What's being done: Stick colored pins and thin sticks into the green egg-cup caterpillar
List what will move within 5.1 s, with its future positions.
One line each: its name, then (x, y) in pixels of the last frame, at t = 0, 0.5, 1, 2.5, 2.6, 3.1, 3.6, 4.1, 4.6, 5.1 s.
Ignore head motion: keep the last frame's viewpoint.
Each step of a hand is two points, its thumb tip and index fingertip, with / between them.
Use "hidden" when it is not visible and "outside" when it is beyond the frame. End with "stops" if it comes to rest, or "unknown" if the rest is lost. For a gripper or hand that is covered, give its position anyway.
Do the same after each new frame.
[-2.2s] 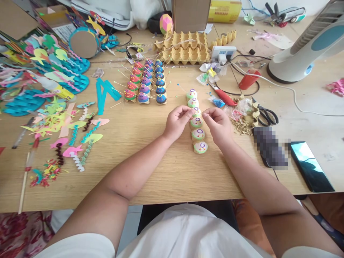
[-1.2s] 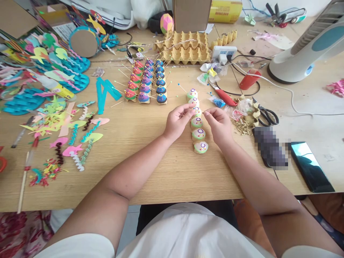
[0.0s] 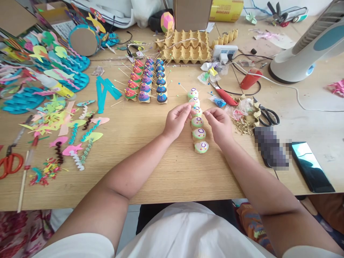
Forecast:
thin stick with blue ball tip: (198, 110) (197, 110) (198, 110) (198, 111) (197, 110) (193, 108) (179, 102) (180, 100) (184, 97) (184, 97)
left hand: (191, 105)/(195, 104) (192, 105)/(196, 106) (195, 106)/(194, 109) (195, 109)/(194, 107) (195, 109)/(194, 105) (194, 107)/(193, 109) (180, 99)/(178, 103) (180, 97)/(178, 100) (186, 96)/(183, 99) (185, 96)/(183, 98)
right hand: (203, 110)/(204, 115) (202, 110)/(204, 116) (202, 112)/(203, 116) (202, 110)/(204, 117) (202, 110)/(204, 117) (204, 109)/(202, 114) (203, 105)/(204, 101) (199, 106)/(198, 100) (195, 106)/(197, 102) (194, 106)/(198, 103)

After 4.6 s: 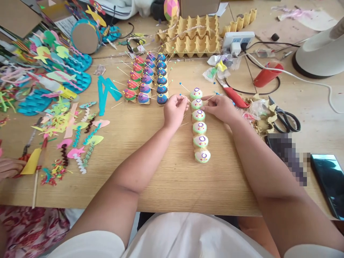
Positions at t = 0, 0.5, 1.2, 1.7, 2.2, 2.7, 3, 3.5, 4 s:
left hand: (187, 97)/(185, 100) (187, 97)/(185, 100) (188, 99)/(185, 101) (189, 100)/(187, 101) (189, 100)/(187, 101) (191, 98)/(186, 103) (191, 98)/(187, 103) (191, 99)/(189, 102) (191, 98)/(192, 100)

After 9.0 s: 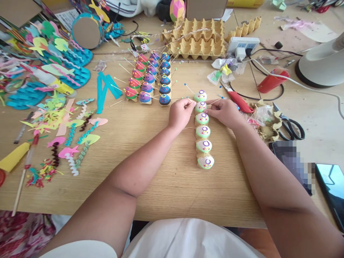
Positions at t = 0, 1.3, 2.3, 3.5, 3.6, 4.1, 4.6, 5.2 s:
left hand: (194, 103)/(194, 109) (194, 102)/(195, 107) (190, 105)/(193, 100) unknown
right hand: (201, 111)/(204, 110) (201, 111)/(203, 108) (202, 110)/(207, 109) (230, 94)/(238, 97) (244, 88)/(246, 96) (237, 105)/(253, 95) (230, 111)/(233, 116) (214, 120)/(218, 118)

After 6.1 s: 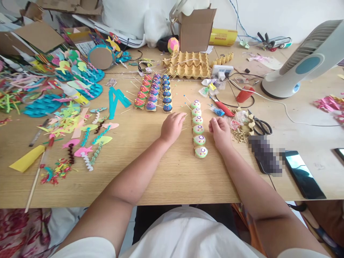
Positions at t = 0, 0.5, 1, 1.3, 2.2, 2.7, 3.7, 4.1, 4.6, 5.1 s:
thin wooden toothpick: (185, 118) (193, 122) (201, 128) (201, 128) (200, 128) (200, 129) (197, 125) (199, 128) (199, 127) (200, 124)
left hand: (183, 118)/(186, 116) (193, 124)/(194, 126) (201, 132)/(201, 129) (200, 132)/(200, 132) (201, 132)/(201, 129) (200, 131)/(199, 131) (197, 126)/(196, 125) (199, 130)/(198, 129) (199, 129)/(196, 121) (194, 126)/(198, 122)
right hand: (211, 116)/(211, 124) (205, 120)/(207, 125) (200, 127)/(201, 134) (200, 129)/(200, 134) (199, 129)/(200, 134) (198, 129)/(199, 133) (215, 121)/(215, 120) (197, 130)/(198, 131) (201, 126)/(202, 128) (203, 124)/(203, 126)

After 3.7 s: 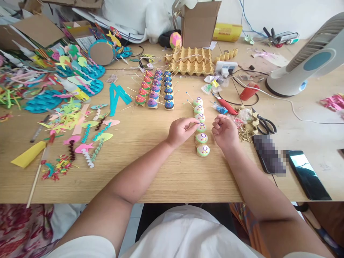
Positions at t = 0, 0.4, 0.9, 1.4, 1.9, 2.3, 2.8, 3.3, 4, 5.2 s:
right hand: (218, 119)/(218, 118) (199, 128)/(200, 129) (204, 123)/(204, 126) (205, 122)/(206, 124) (206, 122)/(207, 124) (205, 123)/(204, 125) (203, 124)/(203, 126) (207, 122)/(204, 127) (202, 124)/(201, 124) (205, 122)/(202, 125)

